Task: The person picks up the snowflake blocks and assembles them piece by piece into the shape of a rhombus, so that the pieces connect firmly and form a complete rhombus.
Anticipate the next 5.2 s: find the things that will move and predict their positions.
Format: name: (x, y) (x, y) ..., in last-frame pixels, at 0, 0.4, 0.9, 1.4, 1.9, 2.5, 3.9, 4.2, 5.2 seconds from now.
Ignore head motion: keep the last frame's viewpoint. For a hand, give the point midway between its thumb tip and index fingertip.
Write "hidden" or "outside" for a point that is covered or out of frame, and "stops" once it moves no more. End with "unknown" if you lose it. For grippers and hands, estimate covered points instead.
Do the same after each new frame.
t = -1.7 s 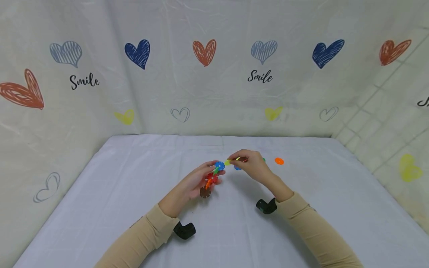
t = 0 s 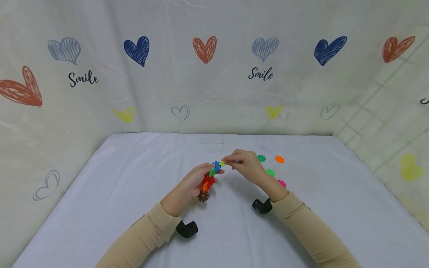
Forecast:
yellow snowflake block: (222, 164) (222, 163) (222, 162) (219, 158) (215, 158) stops
blue snowflake block: (238, 165) (238, 165) (238, 165) (238, 165) (239, 164) (231, 152) (223, 157) stops
left hand: (221, 167) (223, 167) (222, 164) (218, 160) (219, 157) (219, 158) (224, 160) (226, 159) (222, 159)
right hand: (230, 163) (231, 163) (238, 157) (244, 163) (246, 164) (237, 150) (228, 153) (228, 153) (244, 148)

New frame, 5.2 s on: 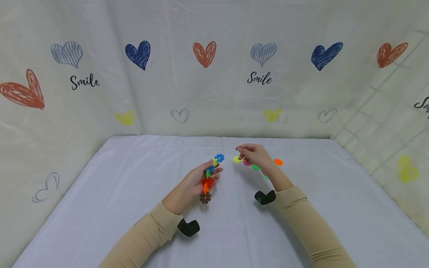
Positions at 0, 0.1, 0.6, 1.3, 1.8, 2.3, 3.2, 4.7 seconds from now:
multicolored snowflake block chain: (208, 181) (207, 181) (203, 180) (204, 181) (203, 181) (204, 183) (206, 184) (209, 190)
yellow snowflake block: (215, 162) (215, 162) (210, 163) (211, 164) (212, 164) (213, 165) (216, 167) (216, 171)
blue snowflake block: (220, 158) (219, 158) (215, 158) (216, 160) (217, 161) (218, 162) (222, 163) (222, 167)
orange snowflake block: (278, 162) (278, 162) (278, 162) (278, 161) (273, 157) (256, 151) (232, 158) (228, 162)
right hand: (243, 150) (245, 152) (269, 152) (285, 163) (280, 157) (263, 152) (239, 159) (235, 162)

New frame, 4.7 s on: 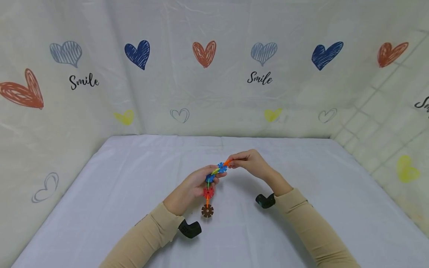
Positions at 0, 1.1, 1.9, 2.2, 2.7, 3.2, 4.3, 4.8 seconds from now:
multicolored snowflake block chain: (209, 190) (216, 177) (215, 171) (213, 170) (212, 167) stops
yellow snowflake block: (216, 171) (224, 159) (223, 155) (222, 153) (221, 150) (218, 148) (222, 148) (223, 148)
blue snowflake block: (222, 167) (230, 156) (230, 151) (229, 150) (227, 148) (224, 145) (228, 145) (229, 146)
orange snowflake block: (228, 162) (235, 152) (237, 148) (236, 147) (235, 145) (230, 141) (236, 143) (237, 143)
light green snowflake block: (269, 175) (269, 175) (269, 175) (269, 175) (268, 174) (260, 170) (214, 173) (214, 174)
left hand: (225, 167) (222, 167) (222, 163) (220, 162) (218, 159) (215, 157) (218, 157) (218, 159)
right hand: (235, 162) (243, 152) (249, 150) (263, 164) (276, 176) (268, 169) (222, 173) (223, 174)

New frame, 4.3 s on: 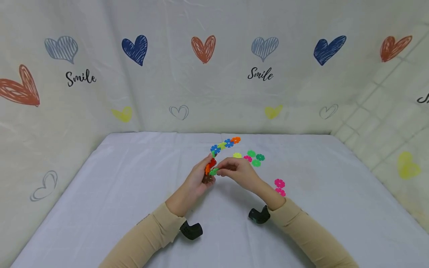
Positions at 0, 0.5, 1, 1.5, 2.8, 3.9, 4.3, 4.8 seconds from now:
yellow snowflake block: (222, 145) (223, 146) (225, 150) (228, 152) (214, 143) stops
blue snowflake block: (229, 143) (230, 144) (232, 148) (235, 150) (219, 139) stops
orange snowflake block: (236, 140) (237, 141) (240, 147) (243, 149) (224, 133) stops
light green snowflake block: (256, 163) (256, 163) (256, 163) (256, 163) (256, 163) (256, 160) (241, 158) (230, 158)
right hand: (223, 171) (223, 172) (222, 174) (223, 175) (255, 157) (262, 161) (248, 156) (236, 155)

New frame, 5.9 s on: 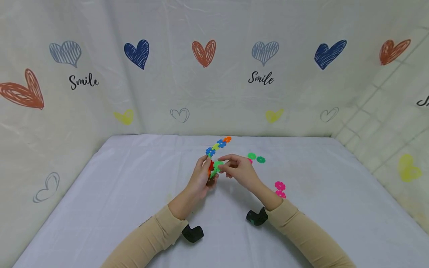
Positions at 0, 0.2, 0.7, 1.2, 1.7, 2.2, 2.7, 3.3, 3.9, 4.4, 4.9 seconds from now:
pink snowflake block: (250, 161) (250, 161) (250, 161) (250, 161) (250, 161) (250, 161) (250, 161) (249, 161) (241, 157) (231, 162) (228, 162)
right hand: (224, 164) (224, 165) (224, 168) (224, 168) (225, 166) (245, 156) (254, 161) (255, 161) (247, 155) (238, 161) (235, 162)

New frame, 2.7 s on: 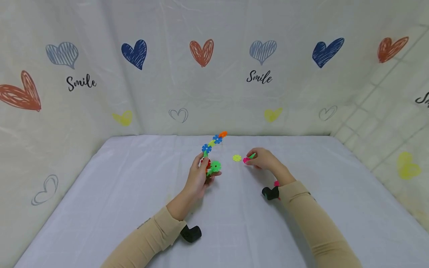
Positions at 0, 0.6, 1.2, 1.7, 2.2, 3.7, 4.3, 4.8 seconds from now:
yellow snowflake block: (211, 144) (213, 144) (216, 145) (218, 146) (220, 148) (223, 149) (226, 152) (228, 153)
blue snowflake block: (217, 138) (219, 141) (222, 141) (224, 144) (226, 146) (231, 148) (234, 151) (235, 152)
orange snowflake block: (223, 134) (226, 137) (229, 138) (231, 141) (233, 142) (238, 145) (242, 150) (243, 151)
light green snowflake block: (216, 166) (216, 165) (216, 167) (216, 169) (216, 169) (218, 172) (219, 175) (219, 176)
pink snowflake block: (246, 160) (247, 160) (240, 156) (229, 161) (226, 162) (225, 165) (227, 168) (226, 169)
left hand: (212, 155) (213, 155) (215, 158) (215, 159) (216, 159) (221, 161) (223, 163) (224, 165)
right hand: (253, 161) (254, 161) (246, 155) (237, 160) (234, 162) (233, 164) (235, 168) (235, 168)

